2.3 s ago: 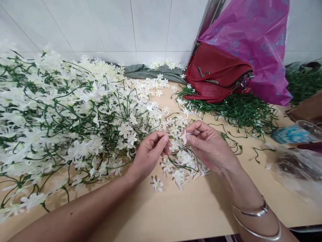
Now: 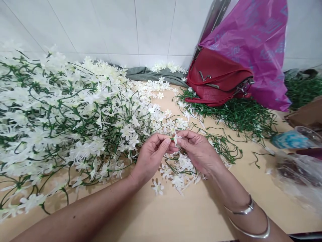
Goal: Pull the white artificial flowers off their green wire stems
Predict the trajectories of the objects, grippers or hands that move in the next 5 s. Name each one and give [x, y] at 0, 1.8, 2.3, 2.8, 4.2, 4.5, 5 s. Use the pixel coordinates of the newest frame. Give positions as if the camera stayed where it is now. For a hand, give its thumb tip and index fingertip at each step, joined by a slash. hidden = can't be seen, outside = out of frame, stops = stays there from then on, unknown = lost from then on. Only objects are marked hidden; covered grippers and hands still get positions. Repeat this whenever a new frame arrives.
white artificial flower: [158, 188] [158, 188] [157, 186] [176, 152] [172, 138] [170, 137] [170, 136]
left hand: [174, 139]/[172, 142] [136, 141]/[110, 100] [162, 184]/[165, 176] [176, 155]/[175, 151] [172, 140]/[170, 141] [171, 139]/[167, 136] [170, 137]/[167, 137]

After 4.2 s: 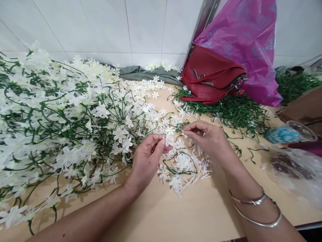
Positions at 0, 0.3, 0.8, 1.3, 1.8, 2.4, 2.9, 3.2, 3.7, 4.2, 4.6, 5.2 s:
left hand: [168, 140]/[166, 141] [167, 139]/[163, 136] [166, 137]/[163, 137] [165, 139]/[165, 140] [163, 137]/[162, 136] [163, 137]/[161, 138] [164, 138]/[164, 139] [165, 138]/[165, 139] [167, 138]/[164, 136] [169, 139]/[168, 136] [167, 141]/[172, 138] [169, 145]/[175, 135]
right hand: [186, 132]/[185, 133] [181, 132]/[182, 129] [180, 133]/[180, 130] [180, 141]/[181, 142] [187, 139]/[186, 139] [193, 127]/[189, 127] [190, 133]/[188, 135] [191, 137]/[191, 140] [185, 130]/[184, 130] [172, 140]/[173, 143] [170, 139]/[175, 135] [174, 135]/[178, 137]

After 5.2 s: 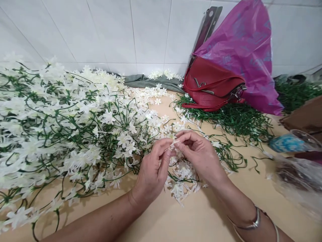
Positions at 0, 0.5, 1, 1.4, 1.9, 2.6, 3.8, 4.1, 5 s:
white artificial flower: [174, 143] [169, 137] [168, 137] [169, 138] [167, 144] [166, 143] [173, 145] [170, 145] [169, 145]
left hand: [170, 151]/[176, 142] [161, 144]/[162, 137] [162, 145]/[165, 140] [163, 145]/[167, 141] [167, 146]/[170, 145] [168, 145]/[165, 150] [170, 148]/[171, 146] [168, 145]/[168, 148] [170, 146]/[169, 151]
right hand: [175, 141]/[179, 143] [191, 131]/[196, 132] [175, 136]/[172, 135] [175, 138]/[173, 136] [170, 146]/[171, 146] [171, 146]/[171, 147] [175, 144]/[176, 147] [175, 144]/[176, 143] [171, 150]/[170, 147]

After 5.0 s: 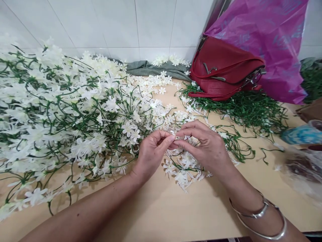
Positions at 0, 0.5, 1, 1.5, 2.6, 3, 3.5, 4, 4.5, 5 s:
white artificial flower: [174, 134] [179, 136] [196, 124] [193, 126] [181, 137] [182, 138] [182, 134] [196, 126] [189, 129] [190, 129]
left hand: [176, 136]/[175, 141] [179, 139]/[177, 141] [175, 136]/[169, 131] [175, 136]/[172, 130] [170, 138]/[176, 134] [172, 137]/[177, 134] [174, 135]/[173, 129] [175, 144]/[175, 137] [174, 142]/[176, 142] [176, 137]/[180, 138]
right hand: [176, 139]/[176, 136] [182, 134]/[183, 136] [194, 125]/[190, 118] [193, 125]/[193, 124] [187, 141]/[183, 144] [187, 139]/[184, 144] [186, 136]/[186, 138] [196, 123]/[197, 121] [189, 127]/[193, 125] [192, 127]/[195, 125]

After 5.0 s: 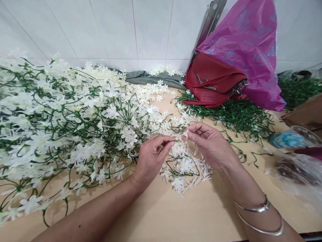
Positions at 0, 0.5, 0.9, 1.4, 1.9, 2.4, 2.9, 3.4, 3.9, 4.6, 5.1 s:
white artificial flower: [184, 134] [180, 140] [179, 140] [178, 139] [174, 141] [174, 141] [177, 139] [176, 143] hidden hidden hidden
white artificial flower: hidden hidden hidden hidden hidden hidden hidden hidden hidden [177, 144] [169, 137]
left hand: [172, 142]/[175, 143] [173, 143]/[175, 145] [174, 143]/[174, 146] [173, 143]/[174, 146] [172, 143]/[172, 149] [170, 143]/[170, 149] [170, 141]/[172, 146] [171, 143]/[172, 149] [164, 137]/[160, 131] [176, 145]/[181, 141] [167, 139]/[167, 138]
right hand: [186, 133]/[189, 131] [181, 139]/[186, 137] [180, 139]/[185, 139] [179, 140]/[184, 138] [173, 140]/[181, 141] [174, 141]/[182, 142] [180, 136]/[177, 133] [174, 142]/[177, 143] [185, 136]/[189, 138] [178, 143]/[182, 141] [176, 147]/[179, 149]

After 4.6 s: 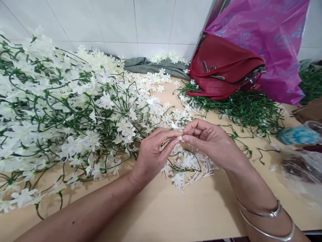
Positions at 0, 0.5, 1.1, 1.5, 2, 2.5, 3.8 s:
white artificial flower: [180, 138] [170, 130] [166, 127] [167, 128] [169, 128] [175, 132] [175, 130]
left hand: [178, 139]/[184, 135] [168, 133]/[168, 131] [164, 128]/[165, 128] [165, 129]/[166, 129] [165, 128]/[167, 127] [171, 135]/[174, 130] [171, 135]/[171, 134]
right hand: [181, 137]/[185, 136] [178, 141]/[181, 144] [195, 127]/[194, 127] [192, 125]/[190, 126] [180, 133]/[186, 136] [173, 135]/[181, 134] [175, 132]/[176, 124]

